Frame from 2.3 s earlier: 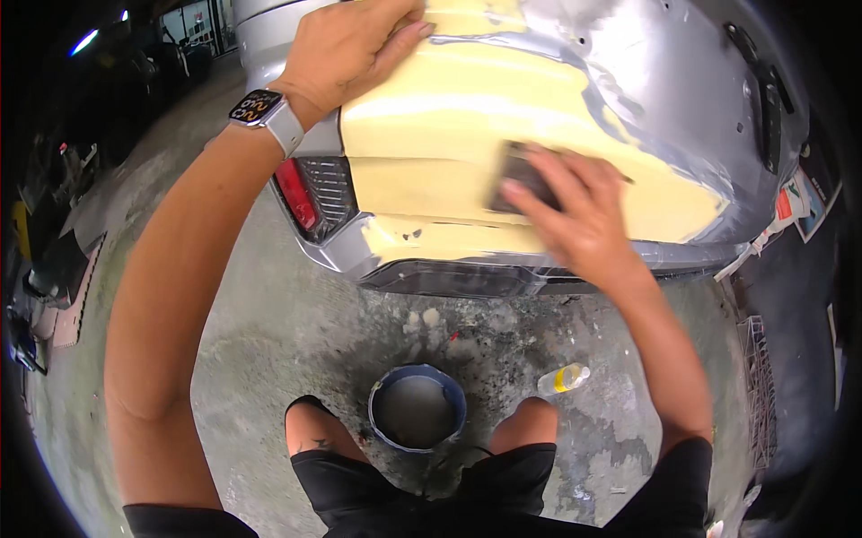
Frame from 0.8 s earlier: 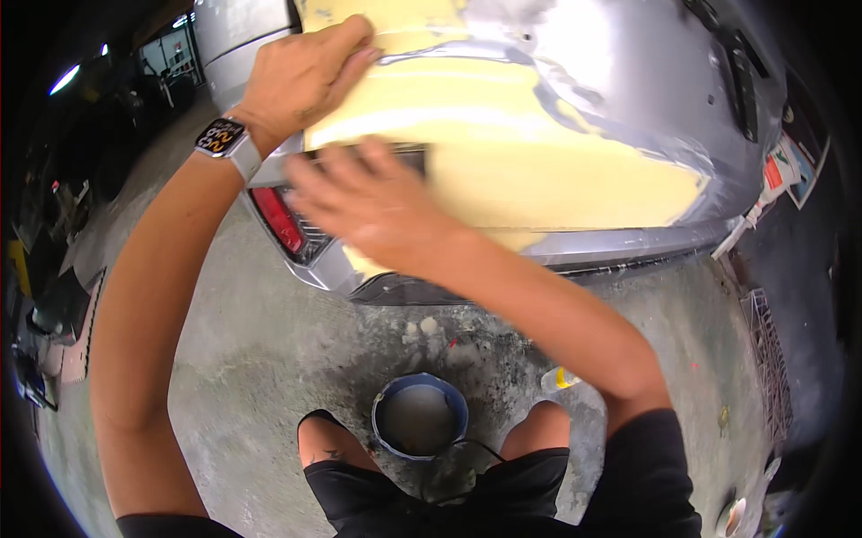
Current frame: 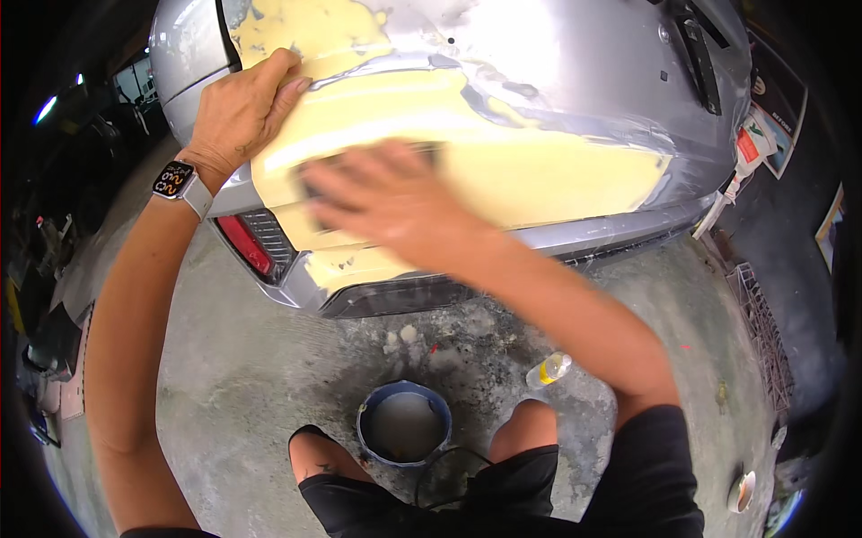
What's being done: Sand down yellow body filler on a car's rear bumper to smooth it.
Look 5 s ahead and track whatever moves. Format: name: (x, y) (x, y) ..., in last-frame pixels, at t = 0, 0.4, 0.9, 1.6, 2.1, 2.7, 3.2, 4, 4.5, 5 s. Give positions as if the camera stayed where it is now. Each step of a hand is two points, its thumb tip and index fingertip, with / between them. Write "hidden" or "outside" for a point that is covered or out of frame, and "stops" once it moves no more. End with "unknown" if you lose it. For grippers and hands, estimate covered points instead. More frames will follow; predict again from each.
dark sanding block: (370, 180) (457, 173) (570, 189) (519, 191) (446, 188) (414, 186) (326, 184) (435, 189) (334, 191) (344, 189)
left hand: (300, 79)/(288, 64) (306, 74)/(298, 61) (313, 70)/(303, 56) (324, 69)/(310, 57) (317, 76)/(303, 61) (309, 77)/(296, 60) (315, 75)/(294, 66) (307, 77)/(295, 58) stops
right hand: (372, 214)/(336, 200) (446, 206)/(413, 188) (557, 208)/(537, 190) (512, 213)/(484, 195) (455, 214)/(419, 198) (428, 209)/(389, 195) (330, 213)/(295, 199) (441, 217)/(407, 201) (323, 228)/(293, 213) (328, 227)/(291, 209)

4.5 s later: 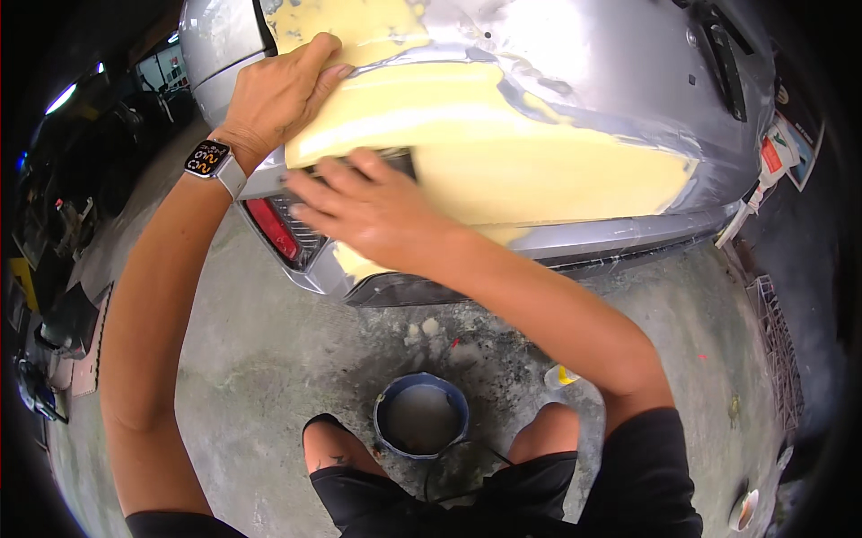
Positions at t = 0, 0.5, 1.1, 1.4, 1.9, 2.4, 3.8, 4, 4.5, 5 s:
dark sanding block: (364, 180) (373, 178) (695, 227) (497, 365) (404, 423) (386, 415) (620, 165) (696, 182) (692, 173) (652, 152)
left hand: (338, 64)/(328, 46) (342, 64)/(332, 47) (341, 64)/(329, 47) (373, 127)/(369, 83) (648, 200)/(678, 161) (604, 190)/(631, 138) (419, 181)/(462, 123) (423, 179)/(467, 121) (423, 180)/(463, 108) (420, 182)/(460, 101)
right hand: (351, 216)/(321, 200) (356, 216)/(320, 196) (672, 224)/(700, 203) (489, 365)/(503, 332) (397, 424)/(403, 403) (383, 419)/(391, 401) (600, 171)/(645, 142) (679, 164)/(708, 157) (680, 158)/(714, 151) (635, 160)/(673, 132)

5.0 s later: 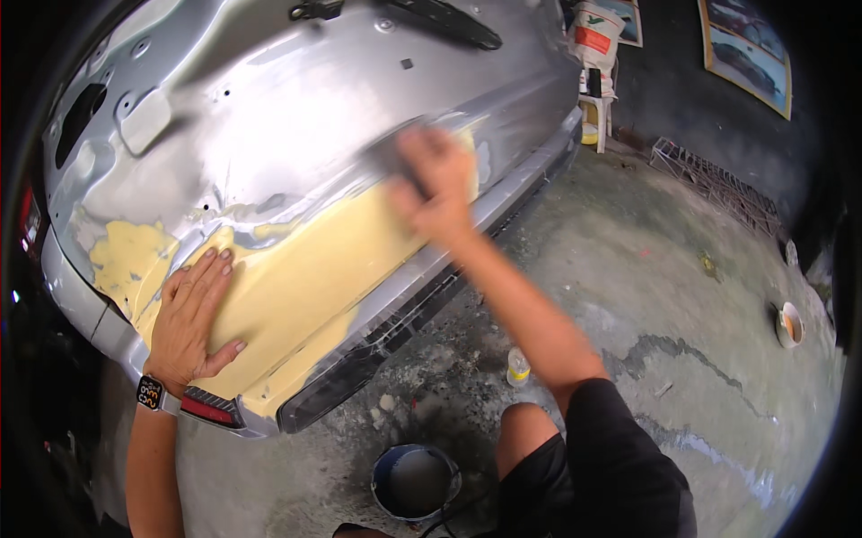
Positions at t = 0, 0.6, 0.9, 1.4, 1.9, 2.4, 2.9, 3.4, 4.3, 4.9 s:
dark sanding block: (405, 161) (446, 150) (347, 209) (465, 145) (486, 138) (401, 180) (257, 302) (311, 242) (410, 417) (410, 475)
left hand: (244, 335)/(230, 261) (245, 335)/(229, 256) (244, 336)/(225, 258) (249, 333)/(230, 254) (248, 336)/(229, 254) (244, 338)/(225, 256) (203, 316)/(166, 242) (208, 310)/(169, 230) (341, 262)/(347, 193) (463, 205)/(482, 170)
right hand: (400, 180)/(408, 129) (441, 149)/(456, 114) (342, 233)/(351, 180) (441, 148)/(473, 111) (460, 139)/(487, 104) (399, 195)/(397, 151) (262, 308)/(248, 299) (315, 268)/(295, 222) (413, 430)/(396, 402) (417, 484)/(400, 464)

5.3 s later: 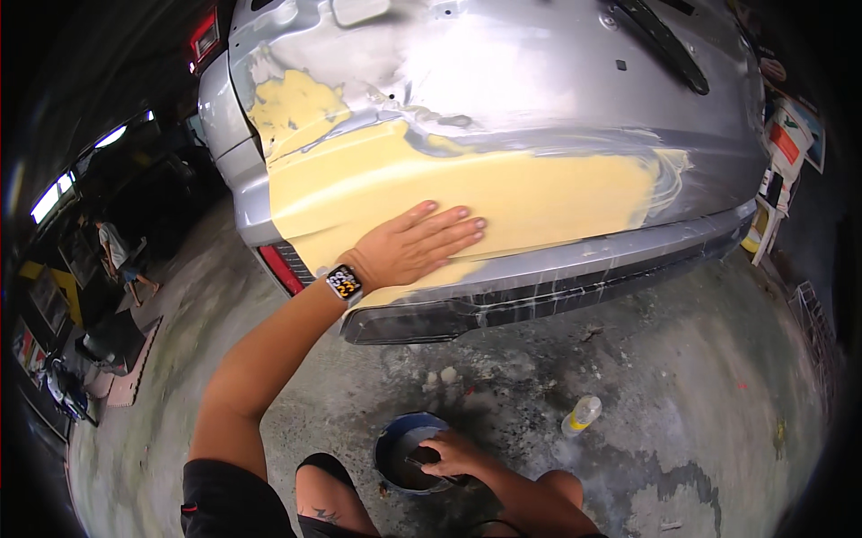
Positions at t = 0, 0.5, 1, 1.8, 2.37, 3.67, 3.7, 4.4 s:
dark sanding block: (424, 456) (410, 459) (416, 455) (431, 397) (333, 214) hidden hidden hidden
left hand: (448, 256)/(483, 228) (340, 253)/(326, 203) (415, 450)/(417, 431) (428, 460)/(424, 459) (427, 457)/(423, 451) (228, 509)/(228, 516) (202, 520)/(201, 524) outside
right hand: (423, 466)/(422, 441) (411, 471)/(407, 445) (429, 473)/(420, 452) (451, 415)/(425, 386) (346, 242)/(311, 219) outside outside unknown

